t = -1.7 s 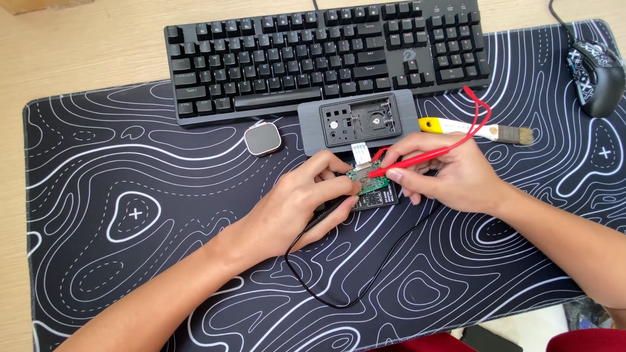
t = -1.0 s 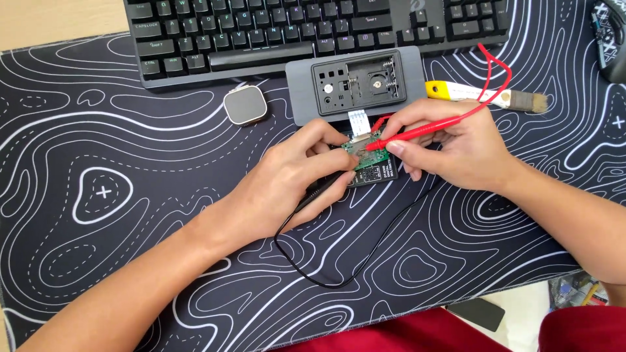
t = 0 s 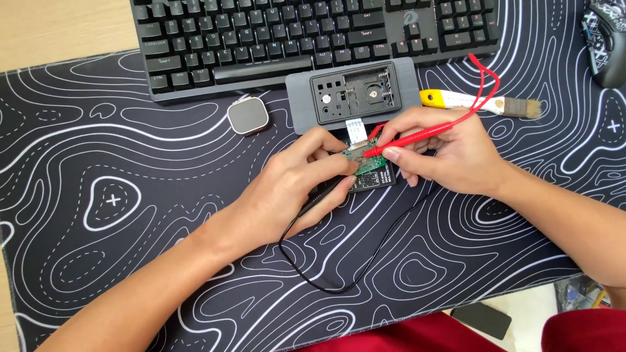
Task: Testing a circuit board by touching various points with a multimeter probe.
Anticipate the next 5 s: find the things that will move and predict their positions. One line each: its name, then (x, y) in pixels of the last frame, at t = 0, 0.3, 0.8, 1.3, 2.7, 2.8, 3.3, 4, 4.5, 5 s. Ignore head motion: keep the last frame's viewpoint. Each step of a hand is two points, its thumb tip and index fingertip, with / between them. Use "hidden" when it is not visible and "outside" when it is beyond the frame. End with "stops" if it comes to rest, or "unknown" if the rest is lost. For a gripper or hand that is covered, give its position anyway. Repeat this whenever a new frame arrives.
red multimeter probe: (410, 139) (409, 140) (408, 140) (409, 139) (409, 152) (410, 152) (415, 151) (409, 152) (412, 150) (406, 152)
black multimeter probe: (320, 197) (313, 197) (313, 197) (319, 193) (307, 193) stops
left hand: (351, 179)/(356, 174) (347, 181)/(350, 177) (347, 181)/(354, 174) (351, 180)/(358, 169) (340, 177)/(344, 176) stops
right hand: (387, 154)/(379, 143) (388, 155)/(380, 144) (387, 154)/(379, 142) (387, 154)/(380, 143) (387, 167)/(380, 154) (387, 167)/(380, 154) (391, 168)/(382, 152) (388, 169)/(378, 155) (393, 167)/(382, 152) (387, 169)/(377, 155)

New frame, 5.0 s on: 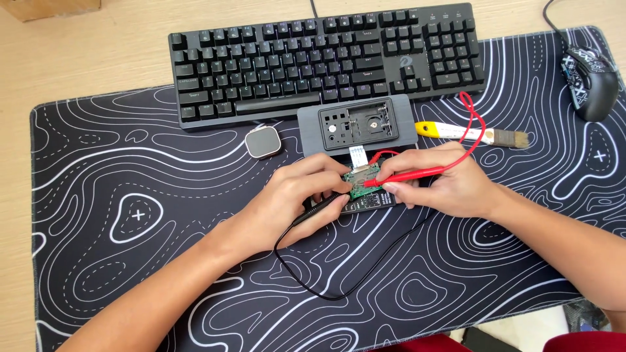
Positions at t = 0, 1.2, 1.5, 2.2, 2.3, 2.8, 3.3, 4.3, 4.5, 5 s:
red multimeter probe: (405, 176) (410, 174) (406, 176) (412, 175) (412, 174) (407, 175) (412, 174) (407, 165) (409, 164) (404, 161)
right hand: (387, 191)/(378, 178) (392, 188)/(383, 177) (388, 191)/(378, 178) (393, 188)/(385, 176) (394, 188)/(385, 176) (389, 188)/(380, 178) (393, 189)/(385, 175) (387, 178)/(383, 169) (389, 176)/(384, 167) (385, 173)/(378, 166)

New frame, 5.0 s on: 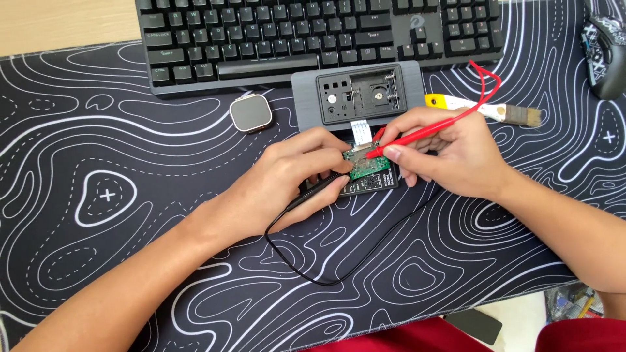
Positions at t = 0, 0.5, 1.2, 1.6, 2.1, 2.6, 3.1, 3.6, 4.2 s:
red multimeter probe: (411, 138) (408, 139) (407, 142) (407, 141) (407, 141) (411, 140) (406, 143) (427, 137) (427, 136)
right hand: (388, 151)/(381, 142) (384, 153)/(378, 145) (386, 157)/(379, 144) (384, 155)/(377, 145) (385, 155)/(378, 145) (388, 154)/(381, 144) (385, 156)/(378, 146) (401, 150)/(397, 139) (401, 151)/(395, 140)

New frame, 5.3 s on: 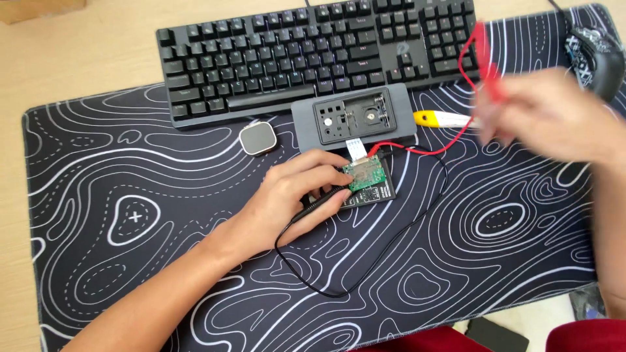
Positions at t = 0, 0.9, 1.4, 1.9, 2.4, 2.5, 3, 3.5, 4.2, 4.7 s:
red multimeter probe: (488, 70) (601, 38) (597, 48) (595, 50) (598, 40) (598, 41) (599, 42) (609, 35) (599, 40) (586, 43)
black patterned computer mouse: (596, 63) (595, 45) (579, 64) (579, 67) (582, 55) (582, 55) (583, 55) (594, 51) (582, 56) (569, 55)
right hand: (488, 109)/(477, 126) (572, 46)/(595, 57) (558, 64)/(593, 70) (557, 66)/(594, 73) (562, 46)/(590, 60) (562, 47)/(590, 60) (564, 49)/(596, 63) (575, 43)/(606, 54) (563, 48)/(594, 67) (549, 48)/(581, 68)

